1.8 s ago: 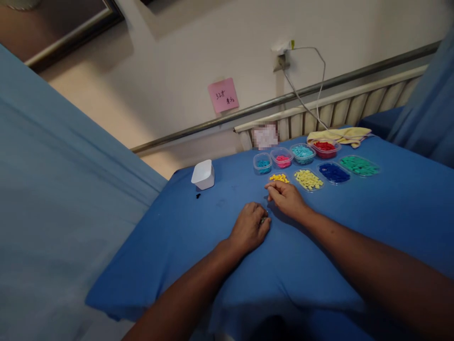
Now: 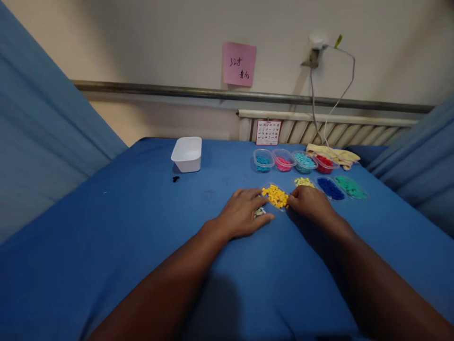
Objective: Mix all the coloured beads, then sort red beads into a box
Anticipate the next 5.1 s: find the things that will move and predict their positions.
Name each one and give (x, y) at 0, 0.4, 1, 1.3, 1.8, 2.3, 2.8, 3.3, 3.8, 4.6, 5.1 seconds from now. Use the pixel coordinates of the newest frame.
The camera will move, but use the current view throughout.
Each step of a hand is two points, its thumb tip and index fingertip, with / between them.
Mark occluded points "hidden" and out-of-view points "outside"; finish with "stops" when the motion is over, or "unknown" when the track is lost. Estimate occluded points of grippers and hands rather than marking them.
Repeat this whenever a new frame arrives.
pile of mixed beads: (259, 212) (254, 209) (244, 214) (244, 214) (244, 214) (244, 214) (229, 204) (226, 210) (231, 201) (257, 208) (249, 207)
clear tray for bright yellow beads: (275, 196) (275, 197) (264, 192) (259, 196) (248, 194) (247, 187) (252, 176) (192, 194) stops
clear tray for pale yellow beads: (304, 183) (304, 183) (304, 183) (304, 183) (304, 183) (304, 183) (304, 183) (304, 183) (304, 183) (302, 187) (269, 188)
left hand: (271, 217)/(268, 201) (260, 212)/(261, 207) (249, 206)/(252, 203) (239, 199)/(242, 200) (234, 182)/(239, 180) (229, 184)/(237, 182) (271, 223)/(269, 203) (263, 224)/(271, 216) (275, 217)/(271, 198) (265, 207)/(257, 187) (248, 181)/(248, 173)
right hand: (290, 200)/(291, 206) (290, 199)/(293, 203) (275, 195)/(279, 193) (271, 197)/(276, 195) (258, 198)/(263, 198) (264, 200)/(265, 200) (265, 181)/(269, 181) (197, 194)/(205, 188) (268, 188)/(271, 177) (299, 194)/(313, 193) (271, 203)/(278, 185)

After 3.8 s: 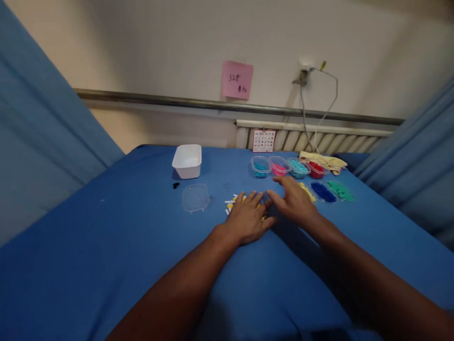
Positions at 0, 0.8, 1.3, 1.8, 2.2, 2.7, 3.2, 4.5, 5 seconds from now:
pile of mixed beads: (236, 204) (260, 209) (253, 209) (253, 209) (253, 209) (253, 209) (253, 209) (253, 209) (261, 210)
clear tray for pale yellow beads: (307, 192) (303, 190) (273, 191) (254, 189) (253, 187) (254, 190) (200, 186) hidden (186, 200)
clear tray for dark blue beads: (323, 192) (323, 192) (323, 192) (323, 192) (323, 192) (323, 192) (323, 192) (320, 180) (318, 188)
left hand: (277, 218)/(272, 201) (267, 209)/(258, 191) (251, 184)/(249, 177) (236, 184)/(234, 176) (239, 183)/(236, 179) (237, 186)/(237, 181) (193, 174)/(196, 167) (198, 183)/(190, 184) (263, 202)/(252, 189)
right hand: (270, 191)/(272, 181) (298, 197)/(310, 196) (272, 205)/(278, 188) (268, 201)/(265, 179) (268, 193)/(263, 188) (269, 202)/(262, 199) (275, 195)/(273, 189) (318, 178)/(318, 175) (318, 191)/(330, 195)

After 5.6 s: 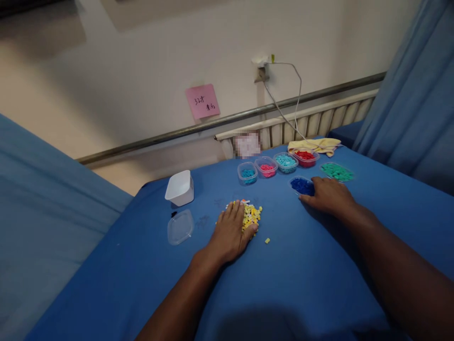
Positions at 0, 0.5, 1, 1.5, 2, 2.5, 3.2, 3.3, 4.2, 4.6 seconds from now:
pile of mixed beads: (249, 217) (251, 219) (240, 226) (240, 226) (240, 226) (240, 226) (240, 226) (240, 226) (252, 217) (252, 218)
clear tray for dark blue beads: (303, 187) (277, 194) (231, 210) (227, 215) (227, 216) (181, 228) hidden hidden (183, 225) (183, 225)
clear tray for green beads: (338, 171) (338, 171) (338, 171) (338, 171) (338, 171) (338, 171) (338, 171) (338, 171) (312, 179) (276, 195)
left hand: (257, 224)/(243, 204) (258, 226)/(249, 207) (223, 207)/(224, 197) (226, 208)/(227, 205) (222, 209)/(224, 203) (175, 215)/(183, 206) (194, 214)/(190, 207) unknown
right hand: (300, 195)/(313, 185) (282, 204)/(280, 182) (252, 213)/(236, 196) (258, 216)/(236, 207) (255, 221)/(236, 209) (262, 200)/(261, 189) (262, 194)/(259, 187) (271, 185)/(269, 178) (315, 187)/(322, 169) (282, 208)/(277, 182)

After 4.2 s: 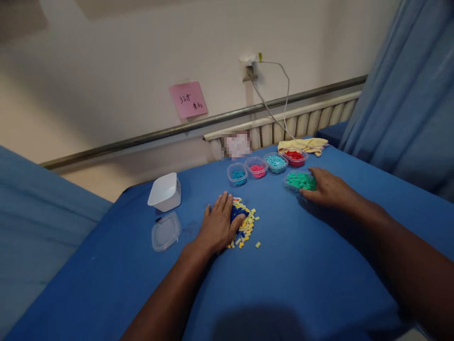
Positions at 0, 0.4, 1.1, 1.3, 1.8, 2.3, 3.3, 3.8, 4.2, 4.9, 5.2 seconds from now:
pile of mixed beads: (241, 223) (241, 224) (233, 233) (233, 233) (233, 233) (233, 233) (233, 233) (233, 233) (234, 228) (237, 230) (232, 232)
clear tray for green beads: (301, 181) (265, 199) (226, 214) (228, 216) (217, 216) (168, 234) hidden hidden (159, 239) stops
left hand: (242, 216)/(231, 198) (256, 239)/(243, 211) (214, 210)/(216, 203) (213, 215)/(214, 209) (200, 212)/(199, 202) (159, 224)/(167, 223) (183, 226)/(175, 219) (176, 222)/(166, 218) (224, 258)/(217, 218) (226, 227)/(230, 215) (202, 238)/(206, 228)
right hand: (304, 188)/(309, 170) (272, 212)/(266, 185) (244, 220)/(223, 203) (246, 219)/(232, 205) (241, 227)/(230, 211) (257, 204)/(254, 196) (257, 206)/(254, 202) (255, 206)/(251, 202) (250, 248)/(242, 216) (244, 224)/(236, 216) (235, 224)/(226, 219)

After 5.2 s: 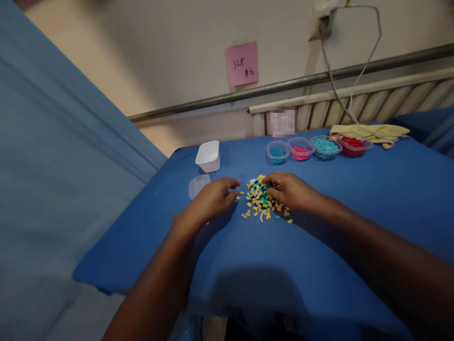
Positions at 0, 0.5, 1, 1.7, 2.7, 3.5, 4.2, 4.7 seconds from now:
clear tub for teal beads: (277, 152) (277, 152) (277, 152) (277, 152) (275, 153) (277, 168) (261, 184) (264, 178)
left hand: (237, 194)/(241, 188) (229, 213)/(235, 213) (255, 185)/(265, 179) (277, 207)/(271, 179) (282, 212)/(279, 189) (271, 199)/(262, 182) (237, 184)/(243, 177) (243, 185)/(249, 179)
right hand: (268, 191)/(260, 185) (267, 179)/(259, 175) (273, 191)/(253, 181) (279, 212)/(267, 194) (278, 152)/(278, 159) (289, 170)/(297, 176) (276, 192)/(284, 196) (275, 193)/(286, 196)

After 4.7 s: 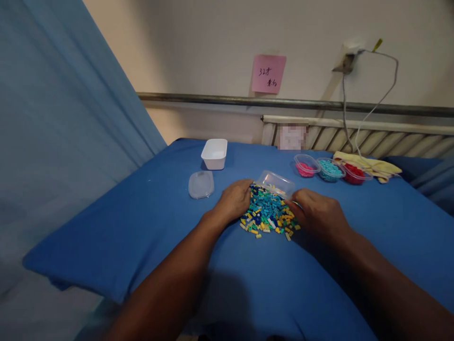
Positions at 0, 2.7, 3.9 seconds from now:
clear tub for teal beads: (275, 187) (278, 163) (278, 163)
clear tub for pink beads: (306, 167) hidden (274, 186)
left hand: (250, 190)/(256, 185) (263, 196)/(266, 186) (258, 190)/(261, 186)

